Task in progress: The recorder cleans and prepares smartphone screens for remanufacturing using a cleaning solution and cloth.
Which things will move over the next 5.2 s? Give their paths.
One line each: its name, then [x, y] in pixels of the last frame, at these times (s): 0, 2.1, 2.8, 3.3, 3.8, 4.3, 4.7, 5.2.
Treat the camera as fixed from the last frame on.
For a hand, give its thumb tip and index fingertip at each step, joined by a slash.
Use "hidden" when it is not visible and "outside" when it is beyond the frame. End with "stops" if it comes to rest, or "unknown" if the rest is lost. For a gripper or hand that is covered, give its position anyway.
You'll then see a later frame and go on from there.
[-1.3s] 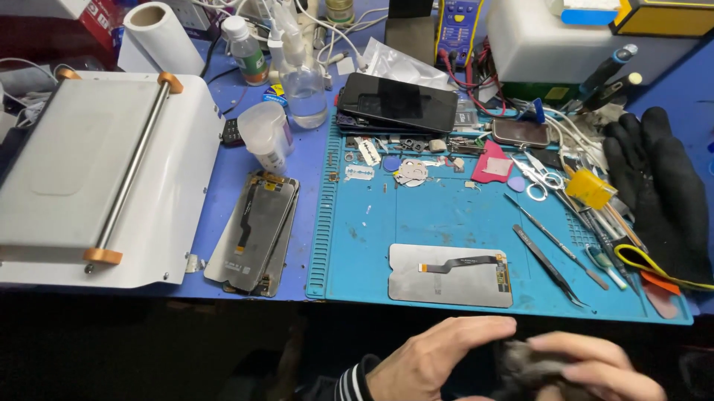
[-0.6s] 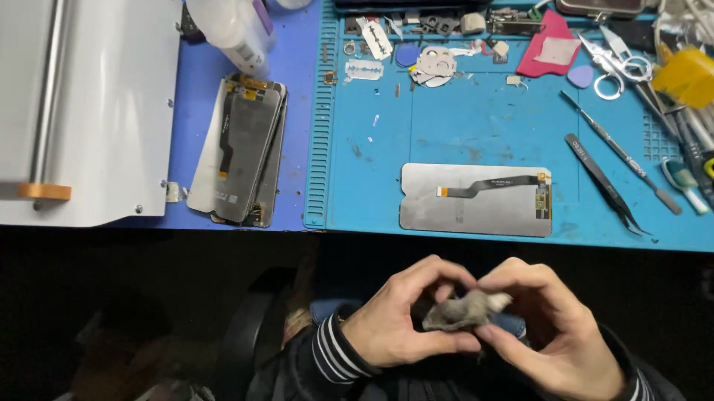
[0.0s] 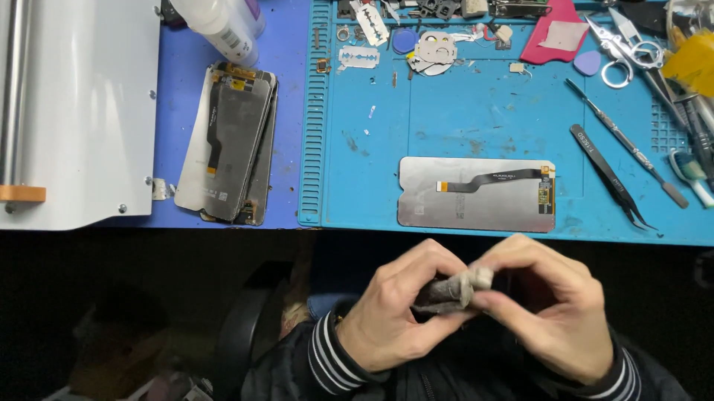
gray cleaning cloth: [455, 292] [351, 295] [345, 307] [341, 300] [338, 312] [336, 308] [425, 297] [497, 334]
clear spray bottle: hidden outside [438, 350] [436, 343] [359, 144] outside stops
left hand: [474, 305]/[464, 285] [333, 275]/[330, 305] [306, 283]/[291, 322] [306, 276]/[291, 319] [319, 297]/[337, 281] [315, 298]/[340, 279] [440, 301]/[422, 298] [492, 289]/[490, 301]
right hand: [475, 296]/[485, 270] outside [420, 359]/[401, 333] [420, 336]/[400, 323] unknown

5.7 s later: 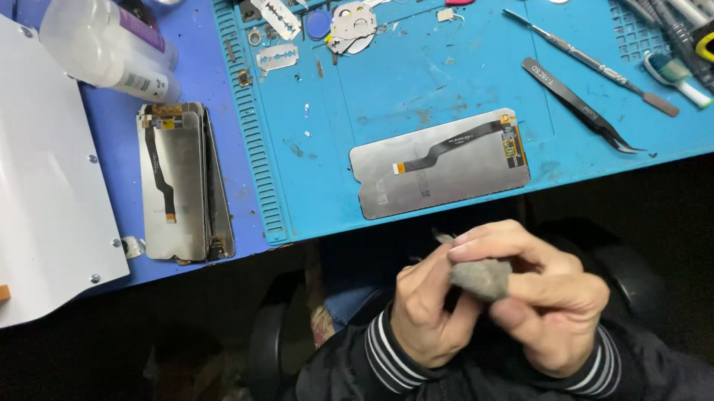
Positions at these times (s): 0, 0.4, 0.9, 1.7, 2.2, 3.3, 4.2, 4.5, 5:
gray cleaning cloth: [482, 278] [601, 152] [535, 159] [560, 203] [556, 205] [537, 130] [539, 126] [556, 119] [538, 120]
left hand: [475, 276]/[472, 273] [488, 239]/[490, 220] [479, 193]/[498, 184] [478, 190]/[497, 183] [485, 190]/[500, 184] [490, 189]/[502, 182] [485, 192]/[498, 183] stops
right hand: [511, 306]/[482, 287] [575, 169]/[567, 149] [560, 183]/[527, 158] [582, 213]/[544, 190] [590, 225]/[536, 198] [576, 154]/[522, 128] [582, 152]/[525, 134] [591, 143]/[534, 130] [574, 150]/[530, 135]

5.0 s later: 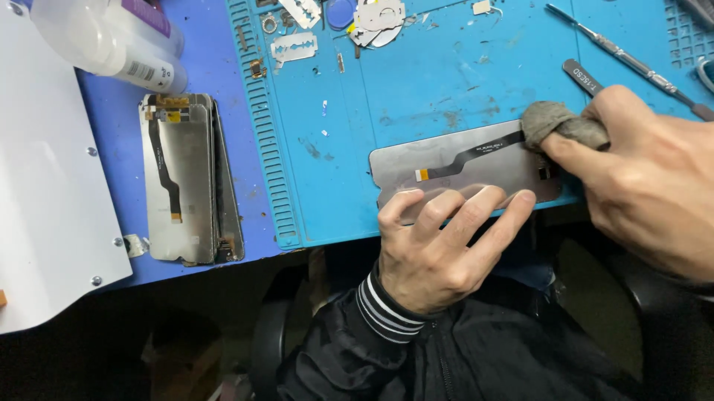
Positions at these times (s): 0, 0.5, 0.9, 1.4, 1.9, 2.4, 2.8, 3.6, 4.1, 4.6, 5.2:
gray cleaning cloth: [561, 126] [591, 111] [454, 149] [503, 141] [429, 142] [432, 142] [406, 154] [390, 152] [409, 146] [401, 151] [475, 214]
left hand: [509, 208]/[525, 195] [427, 219]/[423, 180] [429, 214]/[412, 178] [422, 222]/[409, 180] [410, 219]/[405, 189] [421, 221]/[408, 184] [415, 219]/[406, 193] [408, 217]/[403, 196] [395, 226]/[399, 189] [392, 224]/[401, 195] [390, 220]/[344, 192]
right hand: [598, 159]/[551, 142] [586, 155]/[558, 158] [498, 169]/[459, 156] [527, 172]/[492, 160] [475, 161]/[444, 155] [447, 161]/[439, 164] [442, 169]/[434, 173] [430, 169]/[420, 175] [451, 157]/[403, 153] [445, 162]/[393, 157] [504, 236]/[460, 211]

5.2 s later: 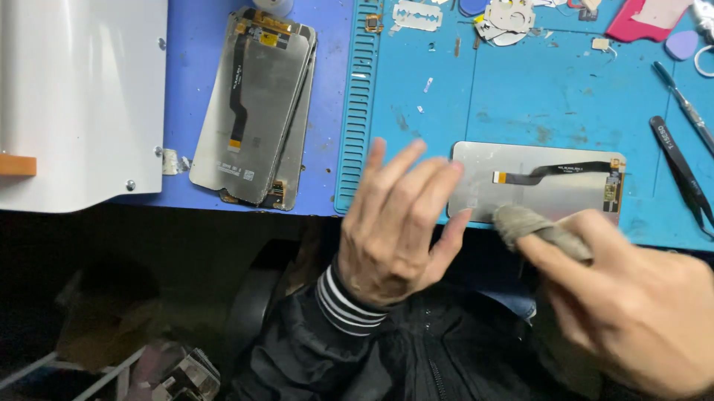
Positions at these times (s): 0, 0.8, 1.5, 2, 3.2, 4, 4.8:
gray cleaning cloth: [538, 231] [485, 225] [481, 165] [479, 183] [514, 222] [507, 221] [502, 225]
left hand: [477, 212]/[455, 170] [452, 232]/[454, 142] [461, 234]/[457, 137] [450, 235]/[461, 140] [447, 235]/[461, 138] [452, 222]/[464, 140] [443, 215]/[467, 138]
right hand: [559, 258]/[526, 224] [504, 254]/[479, 225] [491, 216]/[479, 194] [500, 233]/[477, 207] [521, 259]/[490, 230] [533, 255]/[491, 236] [522, 252]/[485, 227]

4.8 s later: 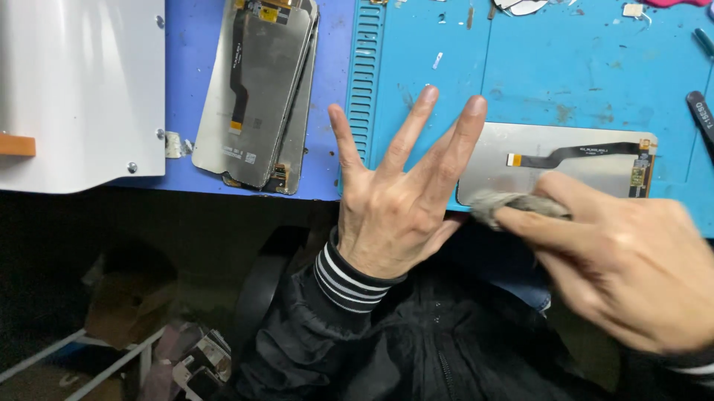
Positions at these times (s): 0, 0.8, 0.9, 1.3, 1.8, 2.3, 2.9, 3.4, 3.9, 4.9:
gray cleaning cloth: [515, 207] [583, 209] [535, 201] [568, 213] [527, 208] [552, 200] [514, 168] [577, 164] [619, 155] [533, 159]
left hand: [453, 197]/[478, 111] [467, 216]/[493, 117] [501, 230]/[492, 116] [515, 226]/[492, 122] [513, 225]/[493, 122] [517, 229]/[496, 128] [512, 223]/[493, 125] [513, 225]/[489, 125] [516, 224]/[481, 121] [503, 217]/[472, 117]
right hand: [537, 236]/[497, 210] [576, 241]/[533, 210] [561, 241]/[530, 216] [573, 245]/[534, 219] [544, 244]/[518, 216] [574, 229]/[545, 203] [533, 201]/[523, 192] [570, 193]/[562, 180] [601, 189]/[585, 173] [545, 188]/[530, 173]

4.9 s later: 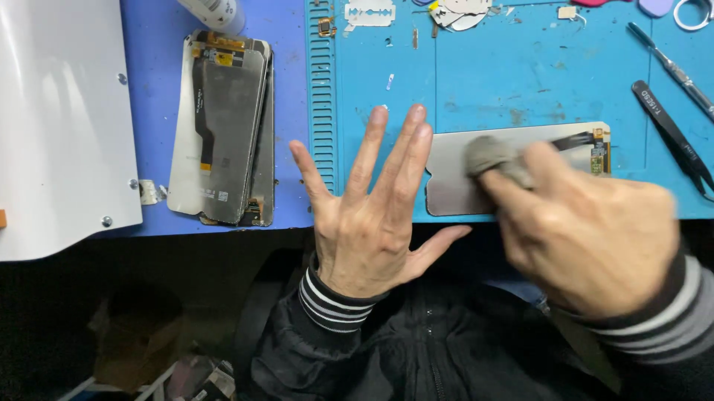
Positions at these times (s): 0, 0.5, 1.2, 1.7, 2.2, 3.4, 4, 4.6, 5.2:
gray cleaning cloth: [495, 162] [576, 158] [548, 168] [494, 195] [510, 204] [538, 216] [595, 211] [578, 174] [543, 164]
left hand: [476, 221]/[423, 133] [478, 222]/[428, 137] [473, 221]/[429, 137] [472, 224]/[432, 138] [475, 224]/[438, 138] [490, 221]/[451, 141] stops
right hand: [511, 188]/[495, 175] [567, 195]/[551, 179] [546, 207]/[532, 194] [511, 222]/[497, 200] [524, 229]/[514, 209] [559, 245]/[528, 213] [605, 243]/[574, 214] [581, 206]/[571, 185] [544, 193]/[536, 172]

